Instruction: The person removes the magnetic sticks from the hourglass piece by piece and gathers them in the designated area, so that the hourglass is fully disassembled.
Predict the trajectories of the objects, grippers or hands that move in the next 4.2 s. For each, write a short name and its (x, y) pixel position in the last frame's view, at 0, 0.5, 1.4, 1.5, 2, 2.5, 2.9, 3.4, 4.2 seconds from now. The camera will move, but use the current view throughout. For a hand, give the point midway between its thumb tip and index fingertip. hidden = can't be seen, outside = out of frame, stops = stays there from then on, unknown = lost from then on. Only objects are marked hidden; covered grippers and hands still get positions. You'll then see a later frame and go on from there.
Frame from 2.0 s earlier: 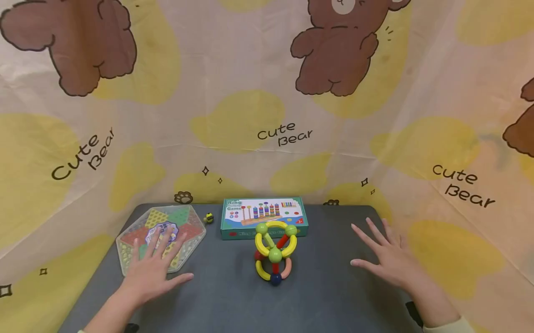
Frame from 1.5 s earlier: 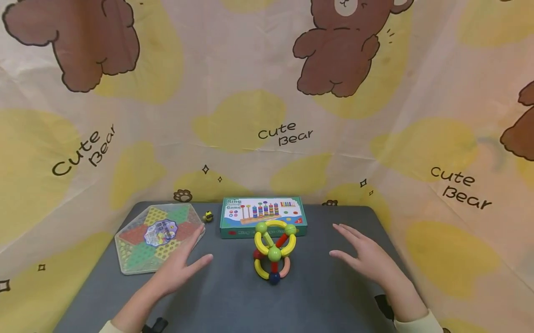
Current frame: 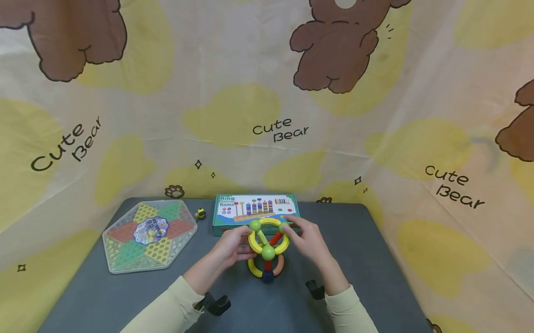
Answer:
yellow curved magnetic stick: (253, 242) (253, 242) (252, 239) (252, 238) (250, 245) (244, 249) (234, 255) (215, 260) (194, 274)
left hand: (249, 232) (251, 233) (259, 246) (259, 246) (252, 235) (249, 239) (236, 240) (219, 259) (198, 276)

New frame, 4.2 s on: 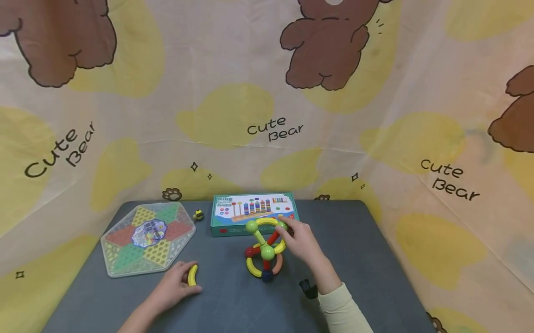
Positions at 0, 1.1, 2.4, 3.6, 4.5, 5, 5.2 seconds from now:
magnetic stick hourglass structure: (266, 253) (267, 252) (274, 261) stops
yellow curved magnetic stick: (192, 275) hidden (180, 275) stops
green magnetic ball: (268, 253) (268, 253) (261, 261) (257, 259) (222, 238) (218, 240) (216, 241)
yellow curved magnetic stick: (279, 247) (279, 247) (279, 266) (287, 267) stops
green magnetic ball: (281, 227) (281, 227) (294, 251) stops
yellow curved magnetic stick: (268, 220) (268, 220) (285, 235) stops
left hand: (196, 277) (204, 261) (256, 257) (264, 258) (223, 237) (216, 239) (215, 240)
right hand: (273, 224) (276, 226) (287, 245) stops

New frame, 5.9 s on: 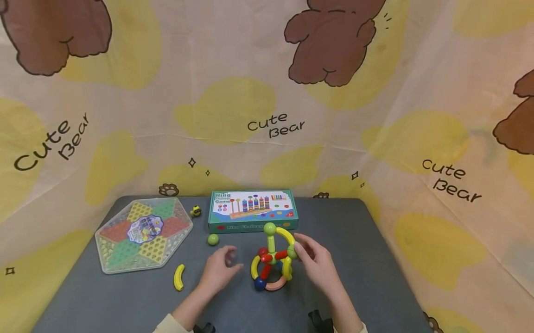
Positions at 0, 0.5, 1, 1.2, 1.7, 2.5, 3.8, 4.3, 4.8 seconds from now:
yellow curved magnetic stick: (285, 266) (286, 268) (280, 274) (275, 274) (272, 273) (270, 272) hidden (268, 261) (245, 269)
green magnetic ball: (293, 251) (295, 252) (294, 261) (291, 265) (288, 268) stops
yellow curved magnetic stick: (285, 233) (287, 234) (296, 243) (299, 248) (300, 259) (299, 262) stops
left hand: (236, 259) (261, 276) (261, 268) (261, 266) (263, 264) (264, 261) (279, 271) (269, 261) (247, 262)
right hand: (290, 242) (287, 233) (287, 228) (288, 230) (291, 234) stops

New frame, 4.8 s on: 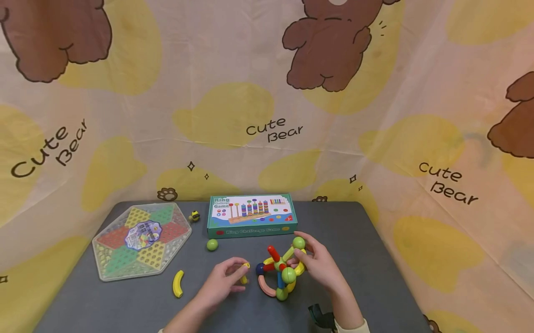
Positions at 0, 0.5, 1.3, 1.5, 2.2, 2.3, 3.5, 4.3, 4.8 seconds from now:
magnetic stick hourglass structure: (280, 268) (280, 269) (280, 268) (280, 269) (280, 268) (280, 268) (283, 271) (289, 274) (290, 275)
yellow curved magnetic stick: (244, 274) (225, 281) (213, 277) (199, 276) (184, 282) stops
green magnetic ball: (289, 276) (289, 275) (289, 275) (289, 275) (289, 275) (289, 275) (280, 271) (279, 269) (277, 265)
left hand: (246, 267) (227, 285) (216, 279) (204, 277) (193, 282) (198, 280) (265, 267) (285, 270) (284, 269)
right hand: (291, 242) (290, 242) (291, 242) (291, 242) (291, 242) (291, 242) (294, 240) (300, 245) (303, 250)

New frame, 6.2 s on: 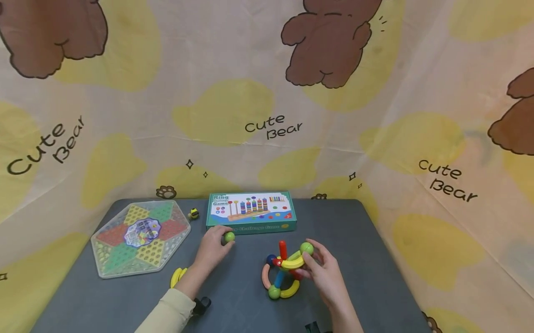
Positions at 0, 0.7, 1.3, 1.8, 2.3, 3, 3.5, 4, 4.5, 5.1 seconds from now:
yellow curved magnetic stick: (293, 264) (293, 263) (293, 264) (292, 265) (284, 263) (277, 259) (268, 256) (244, 260) (232, 270) (218, 277)
left hand: (230, 237) (224, 240) (256, 263) (277, 288) (268, 274) (274, 256) (264, 251) (239, 248) (230, 257) (216, 268)
right hand: (301, 247) (301, 246) (301, 247) (302, 248) (299, 253) (289, 257) (288, 253) (287, 256) (290, 265) (282, 261)

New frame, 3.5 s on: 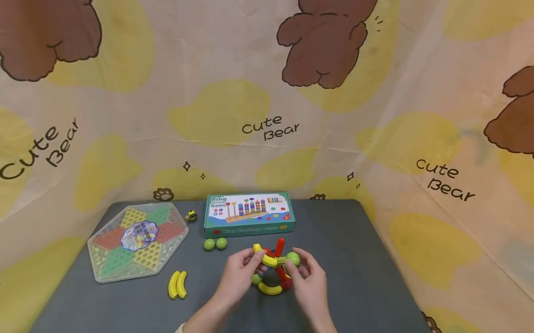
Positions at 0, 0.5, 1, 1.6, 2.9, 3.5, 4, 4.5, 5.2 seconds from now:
yellow curved magnetic stick: (265, 258) (242, 262) (230, 272) (215, 279) (188, 280) stops
left hand: (262, 253) (237, 251) (228, 260) (214, 270) (191, 284) (230, 279) (240, 275) (243, 275) (257, 260)
right hand: (286, 255) (285, 258) (288, 266) (281, 263) (285, 269) (290, 270) (288, 261) (277, 261) (288, 272)

